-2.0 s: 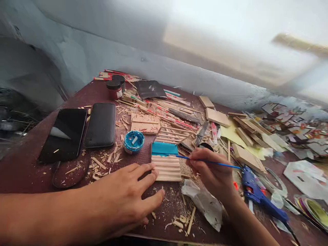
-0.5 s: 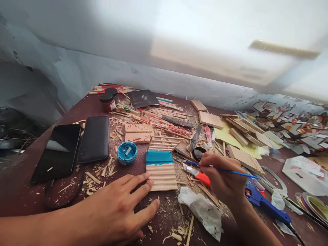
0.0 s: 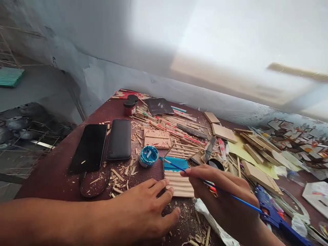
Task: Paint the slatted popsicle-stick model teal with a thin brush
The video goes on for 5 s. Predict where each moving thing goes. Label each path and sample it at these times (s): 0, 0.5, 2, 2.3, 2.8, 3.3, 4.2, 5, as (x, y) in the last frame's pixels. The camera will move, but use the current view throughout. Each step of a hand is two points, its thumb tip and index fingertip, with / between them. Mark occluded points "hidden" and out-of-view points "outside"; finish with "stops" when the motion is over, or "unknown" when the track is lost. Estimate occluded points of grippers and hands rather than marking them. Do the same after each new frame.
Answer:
thin blue paintbrush: (208, 183) (171, 162) (167, 163) stops
crumpled white tissue: (211, 220) (211, 220) (172, 176) (192, 178) (173, 175) (168, 175) (169, 174) hidden
left hand: (169, 231)/(181, 209) (167, 231)/(178, 208) (166, 197)/(168, 200) (167, 196)/(169, 197) (172, 198)/(172, 192) (169, 198)/(169, 196) (170, 197)/(169, 198) (172, 197)/(172, 193)
right hand: (191, 177)/(186, 179) (167, 164)/(163, 157) (177, 175)/(171, 181) (200, 180)/(195, 187) (181, 178)/(176, 182) (175, 179)/(173, 185) (174, 175)/(175, 183) (188, 176)/(186, 184)

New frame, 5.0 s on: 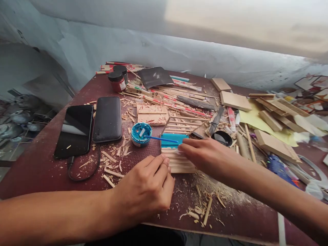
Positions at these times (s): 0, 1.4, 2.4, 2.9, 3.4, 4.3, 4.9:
thin blue paintbrush: (161, 139) (161, 139) (161, 139) (161, 139) (161, 139) (161, 139) (197, 118)
crumpled white tissue: hidden (169, 155) (165, 155) (163, 156) (200, 148) (217, 140) (217, 140)
left hand: (170, 175)/(171, 170) (174, 180)/(169, 184) (171, 177)/(169, 180) (171, 178)/(170, 181) (172, 178)/(171, 179) (172, 181)/(171, 176) (174, 188)/(170, 177)
right hand: (190, 152)/(188, 160) (172, 159)/(174, 165) (186, 155)/(184, 162) (172, 158)/(171, 165) (206, 151)/(202, 157) (195, 152)/(190, 142) (180, 121)/(175, 131)

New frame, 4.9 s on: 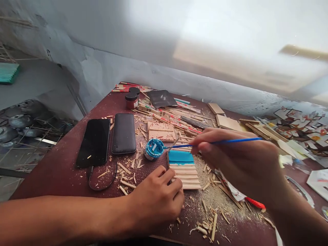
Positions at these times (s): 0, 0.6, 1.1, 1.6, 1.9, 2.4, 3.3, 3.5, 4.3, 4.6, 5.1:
thin blue paintbrush: (210, 143) (250, 171) (230, 166) (215, 167) (215, 167) (214, 168) (217, 171) (217, 171) (219, 175) stops
left hand: (182, 202)/(178, 190) (183, 191)/(181, 189) (182, 186)/(182, 185) (180, 182)/(181, 184) (177, 186)/(180, 184) (180, 188)/(180, 184) (180, 190)/(180, 184) (180, 190)/(180, 184) (182, 190)/(181, 184) stops
right hand: (198, 143)/(193, 150) (232, 163)/(239, 166) (216, 166)/(217, 170) (203, 169)/(200, 165) stops

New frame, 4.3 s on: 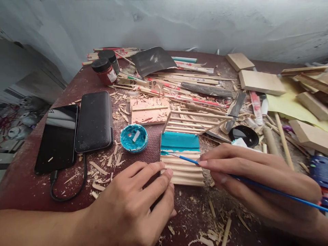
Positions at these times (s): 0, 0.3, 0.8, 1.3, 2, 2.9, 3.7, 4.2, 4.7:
thin blue paintbrush: (242, 179) (241, 178) (242, 179) (238, 170) (243, 168) (255, 177) (257, 176) (264, 176) (266, 175)
left hand: (175, 198)/(176, 185) (176, 200)/(176, 186) (175, 200)/(174, 187) (175, 201)/(175, 187) (175, 201)/(175, 187) (176, 202)/(176, 188) (175, 201)/(176, 187) (174, 202)/(175, 188) (175, 205)/(174, 190)
right hand: (215, 170)/(199, 170) (215, 168)/(200, 170) (216, 169)/(203, 172) (211, 163)/(198, 161) (214, 160)/(203, 164) (222, 164)/(211, 171) (226, 167)/(218, 175) (232, 163)/(224, 174) (237, 163)/(230, 174)

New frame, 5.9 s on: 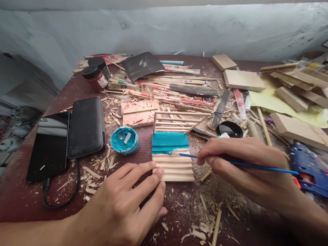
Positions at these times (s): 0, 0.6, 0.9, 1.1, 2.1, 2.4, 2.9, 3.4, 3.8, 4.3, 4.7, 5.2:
thin blue paintbrush: (231, 163) (250, 161) (240, 168) (230, 174) hidden hidden (129, 138) hidden (232, 150) (232, 152) (247, 152) (252, 153)
left hand: (166, 200)/(166, 185) (166, 199)/(166, 185) (166, 201)/(165, 183) (167, 200)/(166, 181) (166, 201)/(165, 182) (169, 204)/(166, 182) (167, 204)/(162, 187) (166, 198)/(165, 183) (166, 201)/(167, 183) (161, 196)/(167, 186) (159, 199)/(165, 186) (164, 198)/(167, 183)
right hand: (209, 152)/(200, 162) (219, 153)/(212, 157) unknown

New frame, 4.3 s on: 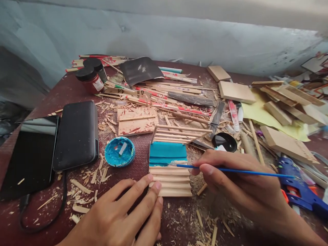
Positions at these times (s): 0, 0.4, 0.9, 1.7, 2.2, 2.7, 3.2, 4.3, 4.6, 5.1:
thin blue paintbrush: (230, 170) (245, 171) (250, 173) (259, 176) (264, 174) (274, 172) (260, 180) (276, 178) (253, 189) (251, 182)
left hand: (157, 213)/(163, 201) (154, 217)/(160, 201) (160, 216)/(163, 197) (160, 221)/(162, 202) (160, 221)/(161, 201) (161, 224)/(163, 202) (159, 223)/(162, 203) (158, 225)/(160, 203) (158, 223)/(160, 203) (160, 222)/(162, 202)
right hand: (198, 165)/(195, 171) (210, 163)/(213, 177) unknown

